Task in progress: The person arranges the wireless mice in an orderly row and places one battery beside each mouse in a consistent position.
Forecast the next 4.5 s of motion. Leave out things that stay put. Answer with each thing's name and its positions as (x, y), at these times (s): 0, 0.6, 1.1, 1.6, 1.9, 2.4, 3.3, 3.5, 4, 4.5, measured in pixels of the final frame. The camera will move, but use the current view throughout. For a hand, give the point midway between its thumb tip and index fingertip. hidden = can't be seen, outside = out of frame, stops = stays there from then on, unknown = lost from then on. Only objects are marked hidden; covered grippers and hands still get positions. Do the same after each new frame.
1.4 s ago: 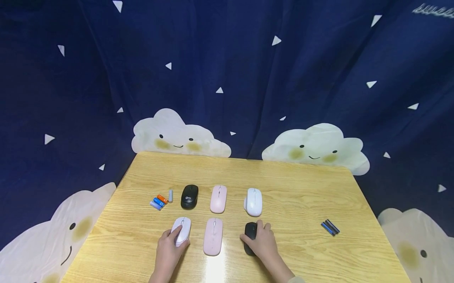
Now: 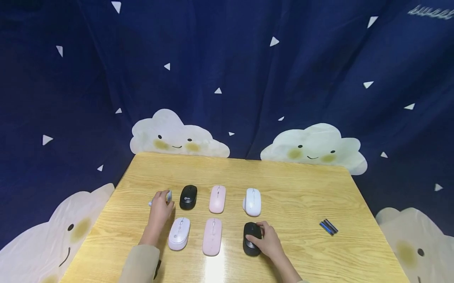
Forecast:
light grey battery: (170, 196) hidden hidden hidden hidden (194, 179) hidden hidden hidden hidden
left hand: (173, 196) (173, 192) (174, 195) (175, 194) (178, 184) (197, 178) (206, 193) (207, 194) (207, 194) (206, 189)

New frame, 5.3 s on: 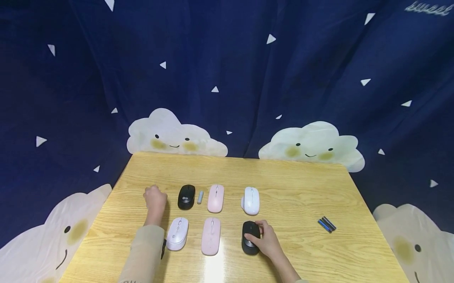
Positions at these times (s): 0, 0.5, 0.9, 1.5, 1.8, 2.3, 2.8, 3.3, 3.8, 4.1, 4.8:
orange battery: hidden hidden hidden hidden hidden (177, 177) (209, 176) (227, 189) hidden hidden hidden
left hand: (163, 194) (162, 199) (164, 198) (167, 197) (167, 196) (180, 177) (213, 174) (230, 188) (232, 199) stops

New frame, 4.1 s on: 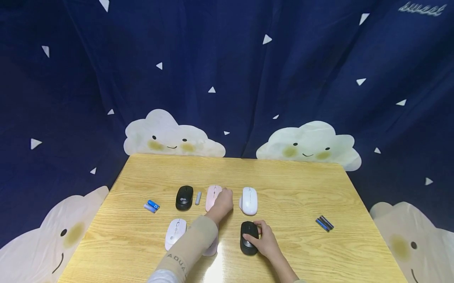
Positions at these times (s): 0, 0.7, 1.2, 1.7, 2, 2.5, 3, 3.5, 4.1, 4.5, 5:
left hand: (231, 200) (231, 200) (232, 198) (225, 194) (203, 202) (177, 223) stops
right hand: (250, 228) (250, 228) (250, 228) (250, 228) (250, 227) (250, 228) (250, 227) (285, 210) (317, 218) (318, 221) (316, 223)

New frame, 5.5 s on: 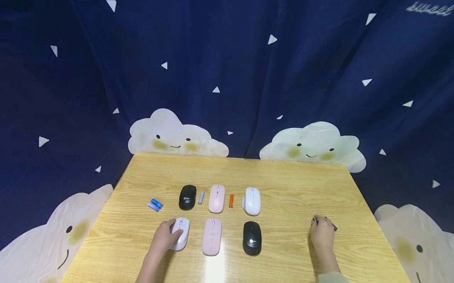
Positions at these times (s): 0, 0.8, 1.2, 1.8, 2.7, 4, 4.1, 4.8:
dark blue and black battery: (316, 221) (279, 194) (269, 196) (266, 199) (266, 200) (263, 203) stops
right hand: (316, 219) (279, 193) (269, 195) (266, 197) (266, 198) (261, 226) (260, 228) (258, 229)

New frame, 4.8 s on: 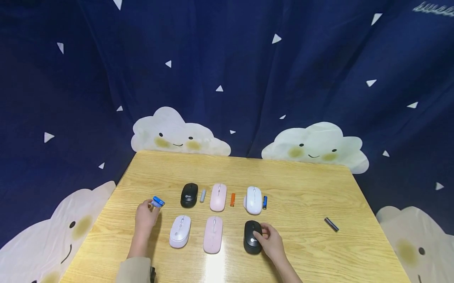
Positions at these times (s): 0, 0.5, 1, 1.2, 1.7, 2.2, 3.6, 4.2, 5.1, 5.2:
pale lavender-blue battery: (155, 204) (155, 204) (155, 203) (154, 203) (152, 203) (151, 204) (194, 225) hidden hidden hidden
left hand: (157, 205) (152, 201) (153, 201) (154, 202) (154, 205) (154, 206) (197, 225) (201, 230) stops

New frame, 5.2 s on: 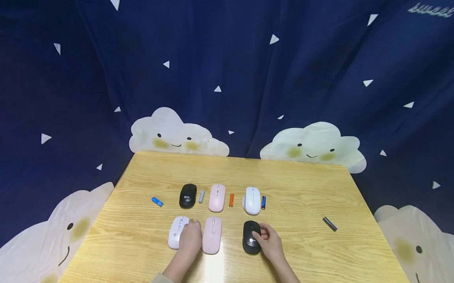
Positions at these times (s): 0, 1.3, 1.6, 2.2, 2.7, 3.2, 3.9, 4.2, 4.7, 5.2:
bright blue battery: (157, 202) (157, 202) (155, 199) (154, 197) (164, 193) (203, 190) (231, 224) (234, 229) (235, 232) (234, 233)
left hand: (200, 229) (156, 197) (155, 198) (158, 201) (168, 192) (206, 190) (234, 224) (237, 230) (237, 234) (235, 236)

